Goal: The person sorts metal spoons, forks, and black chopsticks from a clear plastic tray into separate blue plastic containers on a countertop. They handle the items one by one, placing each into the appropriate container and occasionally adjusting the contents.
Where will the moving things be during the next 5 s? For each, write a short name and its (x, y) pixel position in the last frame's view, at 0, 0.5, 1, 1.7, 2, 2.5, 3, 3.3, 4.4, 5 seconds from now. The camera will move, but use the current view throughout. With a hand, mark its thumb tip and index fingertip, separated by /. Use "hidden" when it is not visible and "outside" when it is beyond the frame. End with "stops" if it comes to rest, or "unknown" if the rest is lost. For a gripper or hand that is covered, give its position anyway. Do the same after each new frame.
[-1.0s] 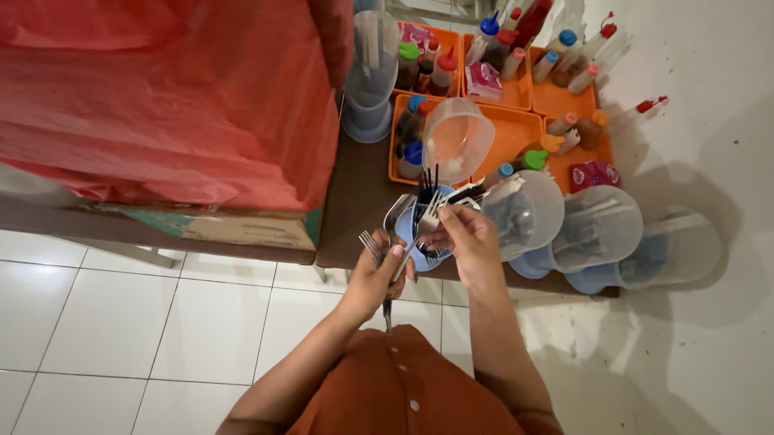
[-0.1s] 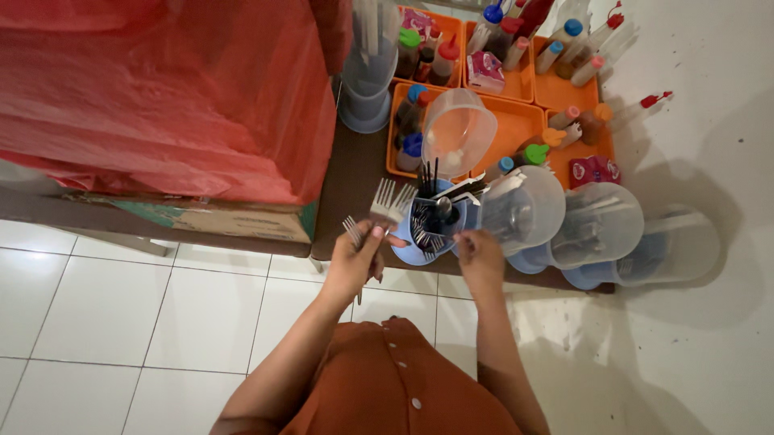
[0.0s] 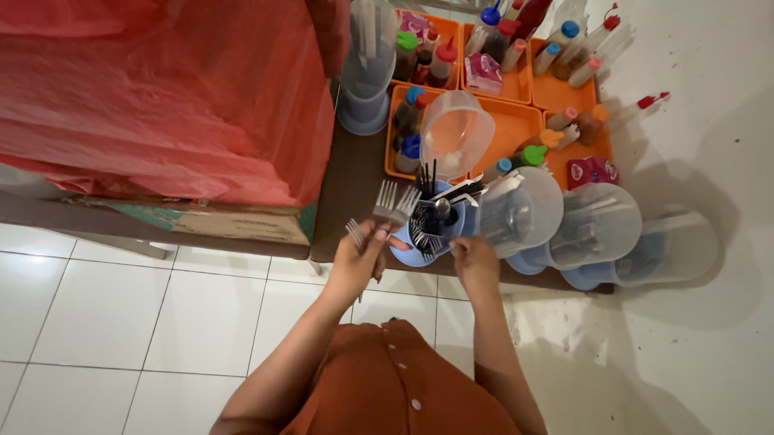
bunch of metal forks: (380, 226) (406, 236) (392, 241) (384, 228) (394, 243) (410, 249) (361, 237) (387, 238) hidden hidden
metal fork: hidden (421, 221) (424, 233) (458, 236) (440, 242) hidden hidden hidden hidden hidden
metal fork: hidden hidden hidden hidden hidden (431, 224) (479, 226) (458, 241) hidden hidden
metal fork: hidden hidden hidden hidden hidden hidden hidden hidden (441, 238) (496, 229)
left hand: (383, 232)/(394, 230) (401, 248)/(404, 236) (401, 246)/(409, 237) (393, 228)/(408, 221) (398, 248)/(421, 238) (414, 254)/(422, 223) (377, 226)/(382, 220) (388, 252)/(399, 220) (416, 255)/(418, 238) (405, 243)/(406, 219)
right hand: (454, 241)/(455, 238) (437, 212)/(424, 214) (448, 217)/(431, 214) (485, 220)/(497, 227) (444, 233)/(455, 229) (448, 207)/(428, 205) (525, 215)/(519, 208) (483, 230)/(483, 218) (455, 234)/(448, 218) (522, 218)/(515, 220)

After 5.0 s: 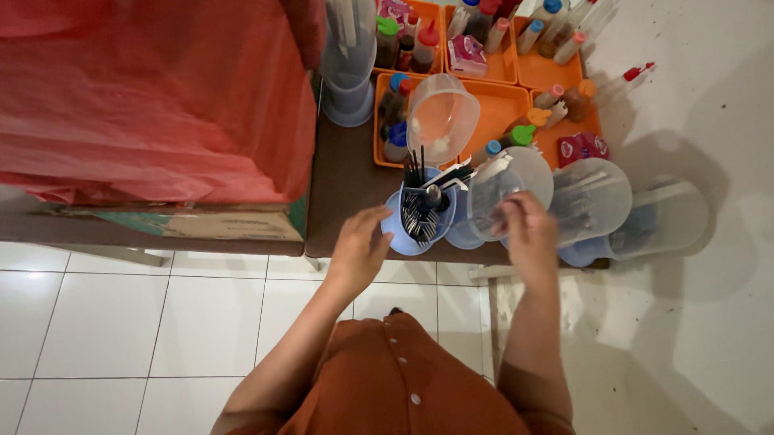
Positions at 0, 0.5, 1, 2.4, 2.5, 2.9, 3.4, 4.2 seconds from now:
metal fork: (481, 217) (435, 229) hidden hidden hidden hidden hidden hidden
blue plastic cutlery holder: (418, 217) (418, 217) (413, 215) (411, 216) (411, 216) (413, 219) (412, 216) (395, 219)
clear plastic domed lid: (443, 118) (443, 118) (443, 118) (429, 183) (431, 184) (435, 190) (430, 190) (403, 191)
left hand: (390, 237)/(389, 213) (387, 247)/(384, 221) (395, 215)/(373, 182) (382, 223)/(380, 219) (392, 232)/(396, 248) (415, 246)/(419, 245) (412, 245)/(406, 248) (382, 245)/(367, 213)
right hand: (507, 204)/(501, 207) (455, 217)/(452, 219) (448, 200)/(455, 177) (438, 233)/(455, 211) (439, 240)/(449, 225) (436, 255)/(436, 251) (410, 240)/(419, 225) (399, 242)/(406, 229)

